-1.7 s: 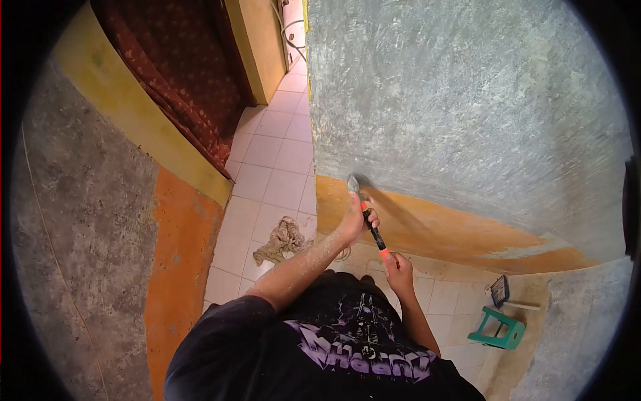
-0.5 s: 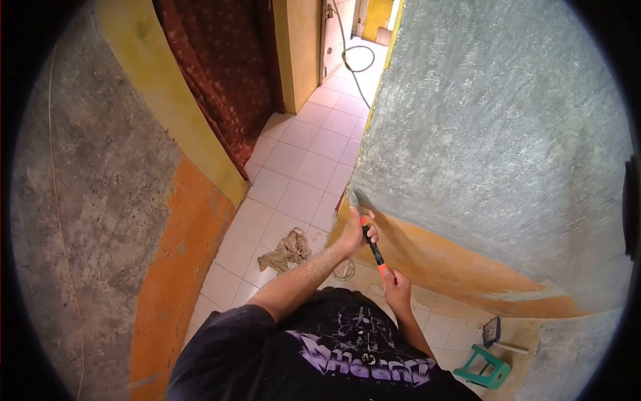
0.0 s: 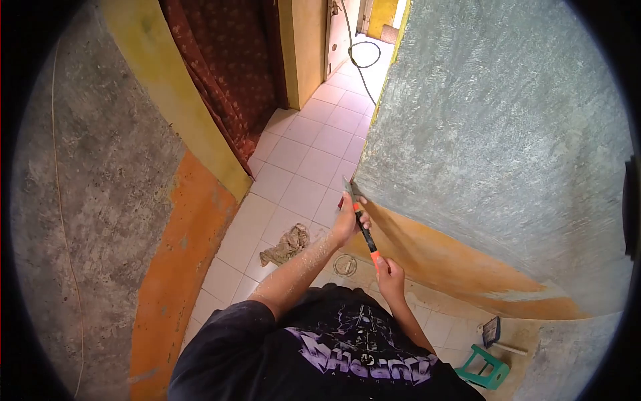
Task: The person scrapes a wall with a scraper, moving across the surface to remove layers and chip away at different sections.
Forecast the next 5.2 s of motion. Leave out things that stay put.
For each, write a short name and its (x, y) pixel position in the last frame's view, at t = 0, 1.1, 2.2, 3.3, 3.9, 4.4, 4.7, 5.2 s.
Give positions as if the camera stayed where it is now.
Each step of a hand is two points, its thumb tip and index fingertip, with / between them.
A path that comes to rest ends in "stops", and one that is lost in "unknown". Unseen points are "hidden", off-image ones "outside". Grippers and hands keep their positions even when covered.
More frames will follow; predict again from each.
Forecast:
orange and black handled scraper: (364, 228) (375, 234) (384, 240) (378, 240) (380, 244) (370, 239) (364, 233) (363, 232)
left hand: (342, 193)/(363, 204) (355, 202)/(377, 213) (365, 206)/(386, 218) (361, 205)/(382, 217) (369, 209)/(386, 223) (358, 205)/(376, 218) (347, 200)/(367, 211) (347, 198)/(366, 210)
right hand: (378, 259)/(376, 264) (391, 264)/(389, 268) (395, 272)/(392, 275) (391, 268)/(388, 275) (389, 274)/(384, 280) (383, 272)/(379, 276) (378, 265)/(376, 268) (376, 263)/(373, 267)

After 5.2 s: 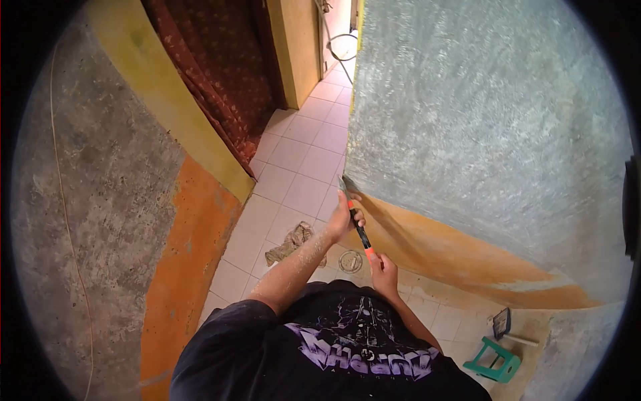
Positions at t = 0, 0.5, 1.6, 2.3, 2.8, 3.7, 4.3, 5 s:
orange and black handled scraper: (358, 225) (382, 248) (494, 319) (541, 339) (560, 342) (584, 322) (586, 314) (587, 313)
left hand: (339, 191)/(360, 202) (371, 217)/(387, 228) (503, 298)/(502, 309) (550, 322)/(548, 331) (568, 327)/(566, 334) (590, 308)/(589, 315) (592, 301)/(592, 306) (591, 301)/(592, 305)
right hand: (372, 256)/(371, 260) (388, 283)/(388, 288) (484, 343)/(480, 345) (530, 362)/(527, 357) (552, 362)/(550, 358) (577, 339)/(575, 336) (583, 326)/(578, 326) (584, 325)/(580, 324)

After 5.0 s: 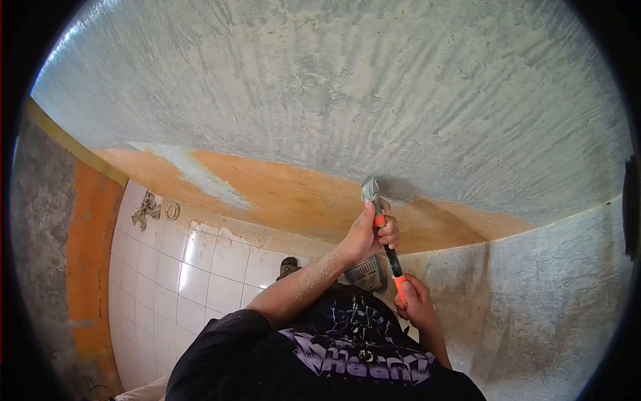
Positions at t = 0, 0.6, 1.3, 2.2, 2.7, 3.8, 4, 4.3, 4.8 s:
orange and black handled scraper: (387, 242) (384, 240) (390, 239) (385, 239) (383, 238) (367, 233) (376, 235) (369, 232) (368, 233)
left hand: (366, 198)/(388, 215) (363, 197)/(387, 211) (367, 196)/(391, 207) (360, 196)/(387, 206) (357, 193)/(385, 204) (335, 189)/(367, 195) stops
right hand: (404, 282)/(394, 278) (402, 281)/(392, 278) (410, 275)/(401, 273) (407, 279)/(398, 278) (405, 276)/(397, 275) (395, 268)/(386, 271) (402, 270)/(394, 273) (397, 272)/(389, 275) (388, 278)/(384, 274)

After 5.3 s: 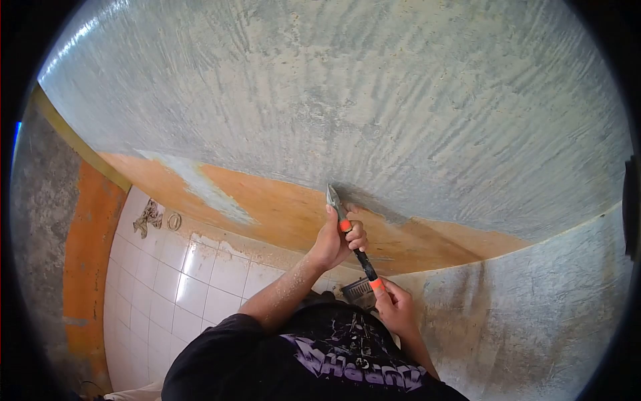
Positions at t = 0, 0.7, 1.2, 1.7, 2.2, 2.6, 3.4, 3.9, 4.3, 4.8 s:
orange and black handled scraper: (357, 248) (352, 245) (351, 245) (339, 241) (322, 234) (331, 239) (335, 240) (329, 241) (324, 240) (331, 244)
left hand: (327, 205)/(359, 212) (315, 202)/(349, 207) (317, 201)/(350, 207) (304, 199)/(339, 201) (288, 193)/(321, 196) (299, 195)/(333, 204) (306, 195)/(339, 210) (300, 195)/(332, 209) (292, 193)/(325, 209) (301, 198)/(330, 213)
right hand: (377, 290)/(374, 281) (376, 285)/(372, 275) (373, 285)/(367, 280) (366, 284)/(361, 277) (353, 276)/(349, 270) (357, 283)/(354, 278) (355, 285)/(354, 280) (353, 284)/(351, 281) (347, 284)/(346, 280) (352, 286)/(353, 283)

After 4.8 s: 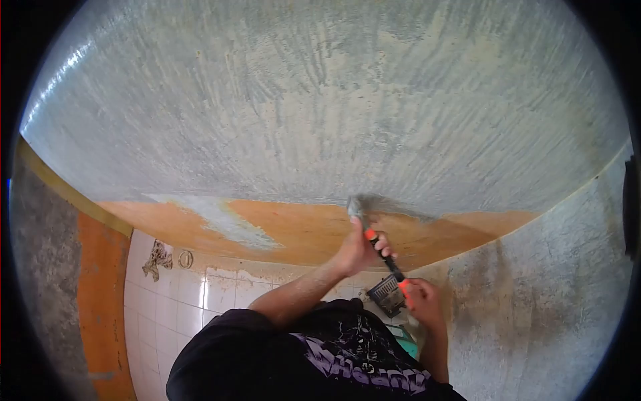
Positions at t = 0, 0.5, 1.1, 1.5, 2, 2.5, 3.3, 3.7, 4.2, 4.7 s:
orange and black handled scraper: (384, 254) (379, 256) (375, 252) (369, 252) (389, 255) (369, 248) (377, 252) (379, 251) stops
left hand: (350, 217)/(379, 226) (352, 219)/(379, 233) (345, 215)/(373, 227) (334, 215)/(366, 226) (358, 217)/(386, 230) (336, 214)/(366, 227) (348, 213)/(371, 223) stops
right hand: (407, 286)/(405, 283) (399, 291)/(395, 296) (401, 281)/(399, 288) (394, 282)/(393, 288) (412, 286)/(410, 294) (403, 276)/(402, 286) (401, 290)/(394, 285) (408, 281)/(400, 278) (413, 280)/(404, 277) (414, 279)/(406, 277)

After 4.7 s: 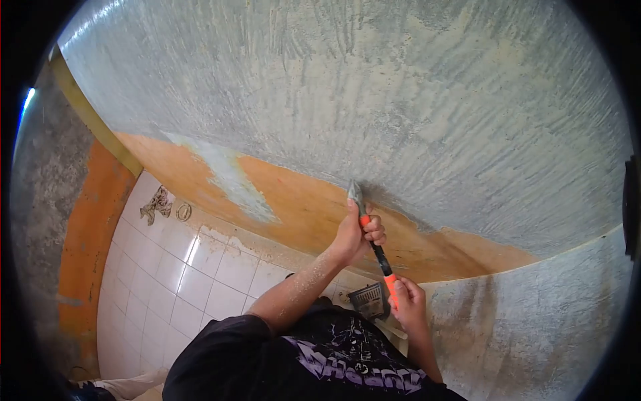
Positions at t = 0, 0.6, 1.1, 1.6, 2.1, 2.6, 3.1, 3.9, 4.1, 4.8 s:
orange and black handled scraper: (374, 244) (362, 239) (357, 237) (349, 234) (342, 232) (330, 229) (329, 229) (315, 226) (324, 227) (309, 222)
left hand: (348, 198)/(371, 212) (335, 195)/(360, 208) (328, 191)/(352, 204) (319, 188)/(343, 202) (312, 185)/(335, 198) (301, 183)/(323, 198) (303, 181)/(324, 196) (294, 178)/(311, 194) (300, 180)/(318, 196) (289, 176)/(308, 191)
right hand: (397, 282)/(389, 279) (386, 279)/(380, 275) (381, 276)/(375, 274) (372, 274)/(367, 272) (369, 271)/(363, 271) (354, 271)/(351, 271) (352, 268)/(347, 270) (339, 266)/(333, 270) (347, 267)/(344, 270) (335, 263)/(337, 265)

